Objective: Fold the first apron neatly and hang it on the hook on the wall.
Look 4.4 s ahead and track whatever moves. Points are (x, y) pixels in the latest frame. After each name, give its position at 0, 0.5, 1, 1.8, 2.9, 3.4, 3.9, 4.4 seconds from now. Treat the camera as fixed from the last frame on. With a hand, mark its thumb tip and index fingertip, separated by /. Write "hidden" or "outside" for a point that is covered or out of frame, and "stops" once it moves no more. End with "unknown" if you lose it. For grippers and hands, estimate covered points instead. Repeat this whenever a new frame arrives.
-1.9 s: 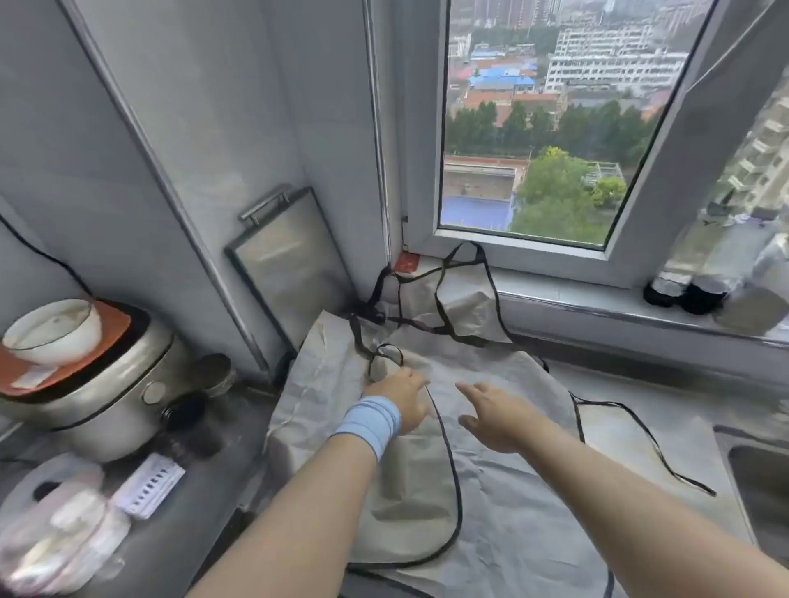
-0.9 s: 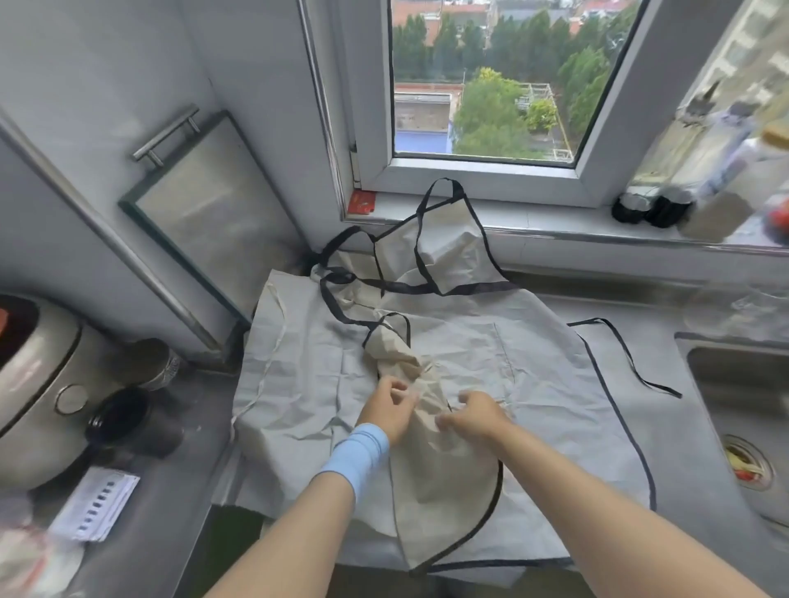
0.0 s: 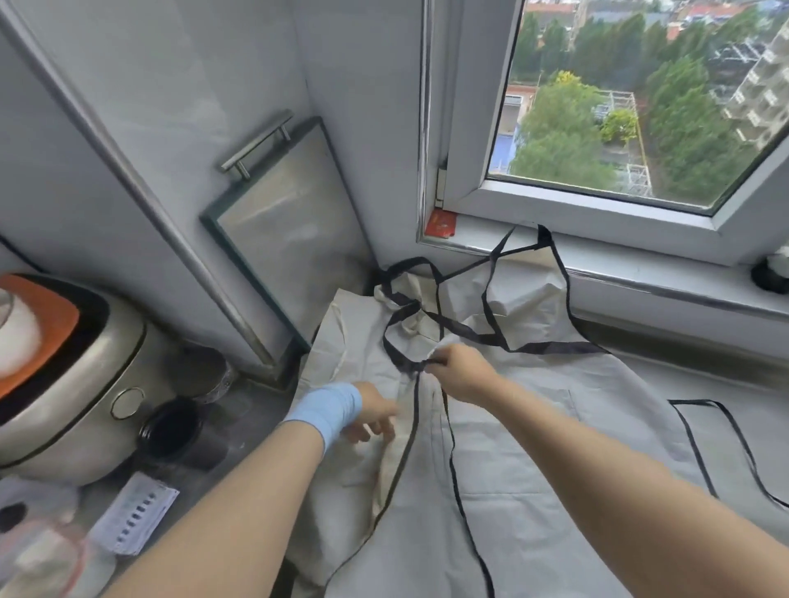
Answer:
beige apron with black trim and straps: (518, 432) (528, 414) (511, 422) (533, 498) (564, 462) (528, 410) (532, 408) (487, 408)
left hand: (398, 410)/(390, 431) (419, 359)/(425, 352) (420, 372)/(387, 346) (373, 515)/(373, 470) (424, 393)/(424, 397) (429, 379)/(434, 384) (485, 373)/(483, 364) (419, 345)/(412, 337)
right hand: (432, 366)/(430, 377) (490, 307)/(484, 311) (505, 385)/(498, 370) (422, 567)/(424, 524) (521, 368)/(502, 362) (459, 358)/(473, 362) (474, 327)/(482, 334) (471, 289)/(476, 276)

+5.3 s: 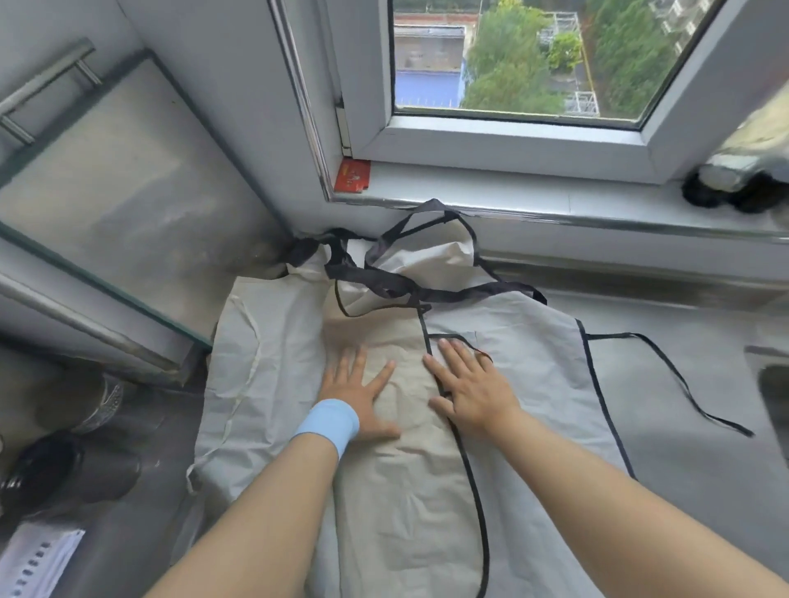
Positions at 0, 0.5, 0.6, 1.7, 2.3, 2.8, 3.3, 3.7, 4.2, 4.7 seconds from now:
beige apron with black trim and straps: (450, 395) (473, 418) (469, 425) (469, 502) (426, 453) (420, 418) (412, 407) (411, 403) (414, 392) (423, 374)
left hand: (400, 428)/(391, 357) (445, 500)/(420, 418) (440, 517)/(422, 427) (508, 437)/(490, 445) (380, 398)/(384, 401) (458, 398)/(463, 376) (341, 329)/(346, 329) (383, 328)/(392, 332) (348, 289)/(376, 282) (462, 284)/(456, 273)
right hand: (433, 403)/(436, 370) (454, 476)/(458, 428) (452, 478)/(456, 428) (473, 529)/(482, 531) (488, 405)/(494, 376) (462, 373)/(464, 380) (444, 332)/(426, 313) (471, 317)/(461, 315) (463, 306)/(445, 278) (493, 313)/(467, 272)

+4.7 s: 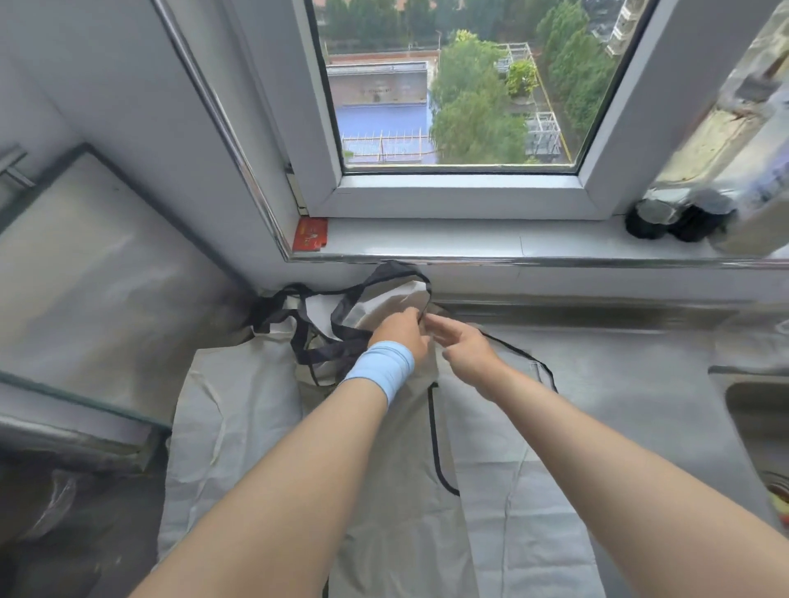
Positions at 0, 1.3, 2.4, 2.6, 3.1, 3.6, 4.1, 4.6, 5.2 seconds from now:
beige apron with black trim and straps: (394, 432) (405, 484) (403, 529) (410, 552) outside (425, 520) (424, 510) (409, 457) (420, 435)
left hand: (425, 335)/(419, 323) (372, 520)/(369, 463) outside outside outside (421, 536)/(420, 481) (402, 471)/(400, 458) (411, 322)/(439, 305) (402, 302)/(423, 300)
right hand: (458, 361)/(430, 321) (422, 502)/(417, 464) outside outside outside (458, 463)/(434, 430) (448, 434)/(438, 423) (439, 347)/(438, 348) (451, 366)/(463, 382)

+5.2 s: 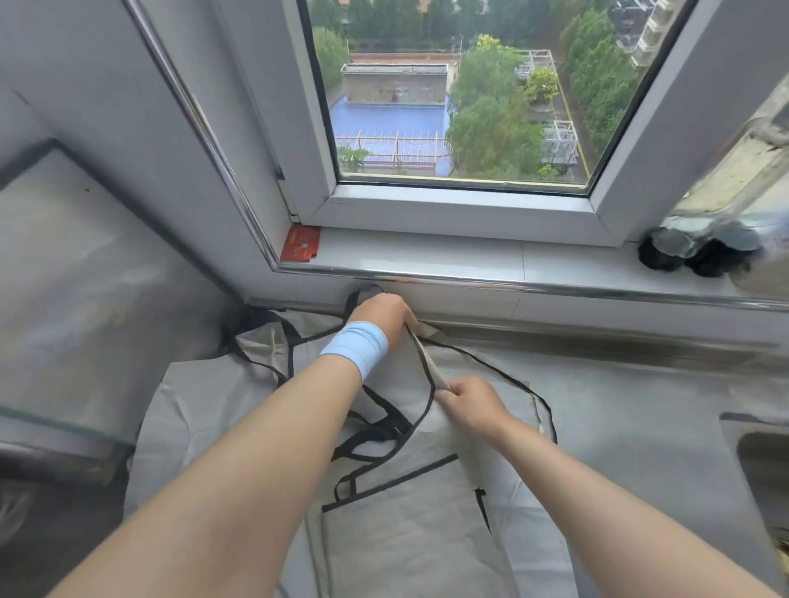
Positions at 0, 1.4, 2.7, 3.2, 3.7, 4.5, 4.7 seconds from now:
beige apron with black trim and straps: (401, 469) (395, 559) (395, 467) (392, 468) (378, 441) (374, 439) (384, 483)
left hand: (393, 322)/(415, 320) outside (341, 405)/(345, 390) (293, 394)/(306, 393) (269, 355)/(283, 330) (353, 520)/(365, 511) (365, 567)/(370, 552)
right hand: (440, 394)/(451, 414) outside (407, 396)/(417, 384) (391, 356)/(386, 360) (408, 334)/(399, 311) (433, 517)/(424, 497) (432, 541)/(433, 535)

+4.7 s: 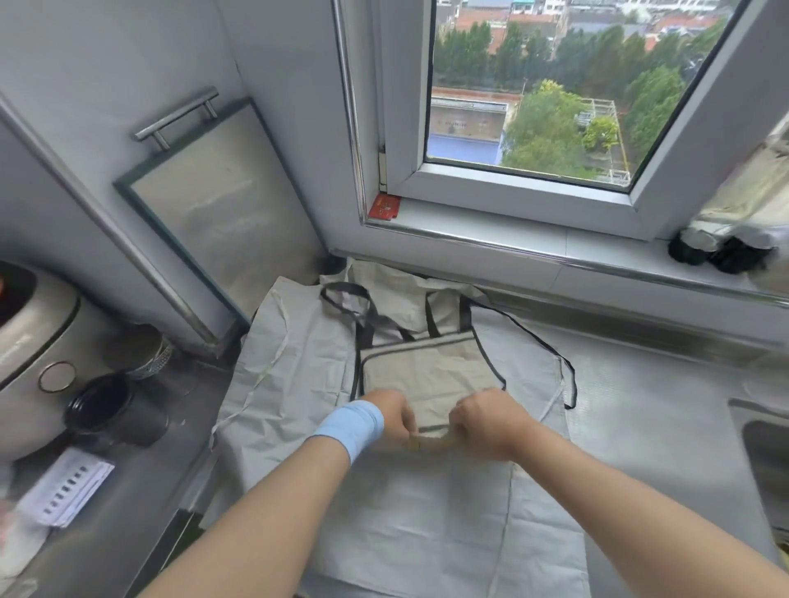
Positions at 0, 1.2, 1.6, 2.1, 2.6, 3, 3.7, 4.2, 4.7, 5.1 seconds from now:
beige apron with black trim and straps: (432, 385) (441, 431) (430, 414) (437, 422) (424, 421) (429, 421) (434, 443) (431, 415) (429, 413) (421, 417)
left hand: (410, 439)/(413, 434) (383, 316)/(388, 316) (384, 316)/(387, 290) (425, 411)/(431, 379) (438, 426)/(434, 408) (438, 507)/(436, 447) (413, 469)/(395, 477) (393, 401)/(389, 384) (431, 421)/(428, 402) (396, 424)/(396, 414)
right hand: (464, 431)/(464, 432) (455, 314)/(460, 317) (455, 313)/(466, 294) (428, 332)/(428, 331) (456, 399)/(444, 392) (495, 497)/(471, 459) (483, 485)/(478, 475) (456, 394)/(471, 396) (441, 415)/(434, 390) (456, 427)/(439, 397)

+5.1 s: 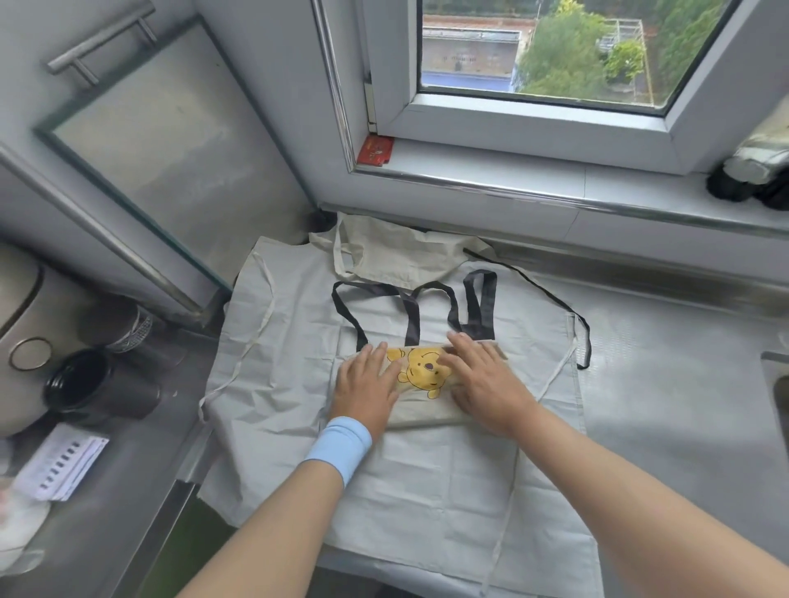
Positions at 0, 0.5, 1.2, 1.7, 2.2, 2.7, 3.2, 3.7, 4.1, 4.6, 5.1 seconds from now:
beige apron with black trim and straps: (422, 382) (427, 380) (427, 368) (419, 359) (427, 353) (426, 347) (429, 328) (437, 317) (460, 338) (473, 320) (448, 281)
left hand: (394, 390)/(396, 379) (415, 429)/(400, 404) (393, 389)/(404, 383) (384, 360)/(384, 357) (405, 371)/(425, 352) (413, 363)/(419, 339) (407, 353)/(414, 345) (451, 344)/(458, 321) (487, 317)/(475, 299) (515, 310)/(510, 279) (455, 270)/(459, 277)
right hand: (459, 391)/(441, 361) (461, 413)/(467, 399) (461, 387)/(451, 381) (452, 355)/(455, 348) (460, 360)/(447, 360) (455, 348)/(450, 345) (462, 320)/(451, 306) (470, 284)/(452, 257) (466, 307)/(472, 310) (452, 259)/(454, 262) (433, 215)/(445, 238)

